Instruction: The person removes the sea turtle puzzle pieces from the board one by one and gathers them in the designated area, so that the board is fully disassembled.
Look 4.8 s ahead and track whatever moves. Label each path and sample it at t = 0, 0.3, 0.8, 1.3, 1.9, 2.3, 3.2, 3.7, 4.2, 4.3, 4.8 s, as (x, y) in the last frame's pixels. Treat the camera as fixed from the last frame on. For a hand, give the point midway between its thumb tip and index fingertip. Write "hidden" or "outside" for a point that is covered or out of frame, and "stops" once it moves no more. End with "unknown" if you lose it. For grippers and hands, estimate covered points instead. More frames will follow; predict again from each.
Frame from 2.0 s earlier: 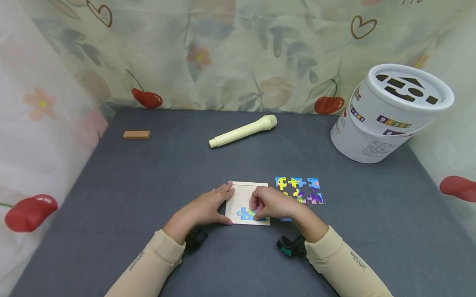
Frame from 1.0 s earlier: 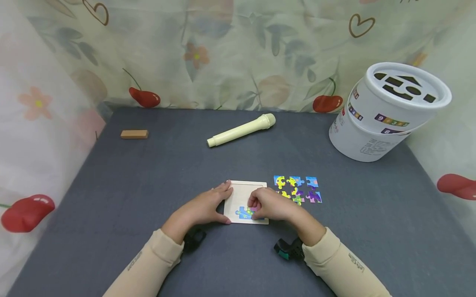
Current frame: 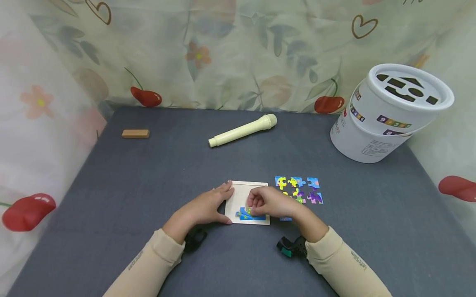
blue and green puzzle piece: (245, 214) (246, 216) (259, 216) (282, 214) (300, 213) stops
right hand: (250, 208) (249, 210) (261, 208) (286, 205) (304, 204) (306, 206) (304, 209) stops

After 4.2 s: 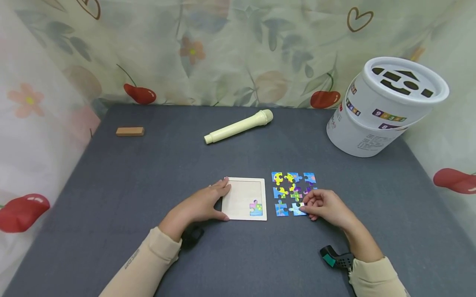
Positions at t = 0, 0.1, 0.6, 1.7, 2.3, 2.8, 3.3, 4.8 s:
right hand: (300, 205) (300, 205) (300, 205) (300, 202) (277, 193) (258, 196) (255, 202) (253, 207)

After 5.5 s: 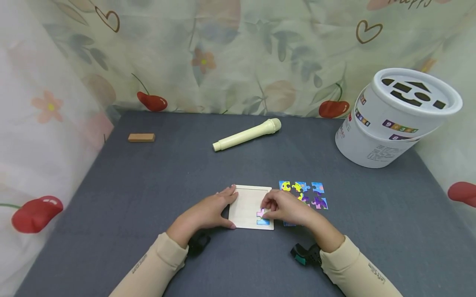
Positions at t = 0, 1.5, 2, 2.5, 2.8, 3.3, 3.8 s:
pink and blue corner puzzle piece: (263, 218) (306, 211) (319, 215) (325, 218) (325, 220) (325, 219) hidden
right hand: (262, 210) (304, 202) (318, 206) (324, 209) (324, 212) (323, 213) unknown

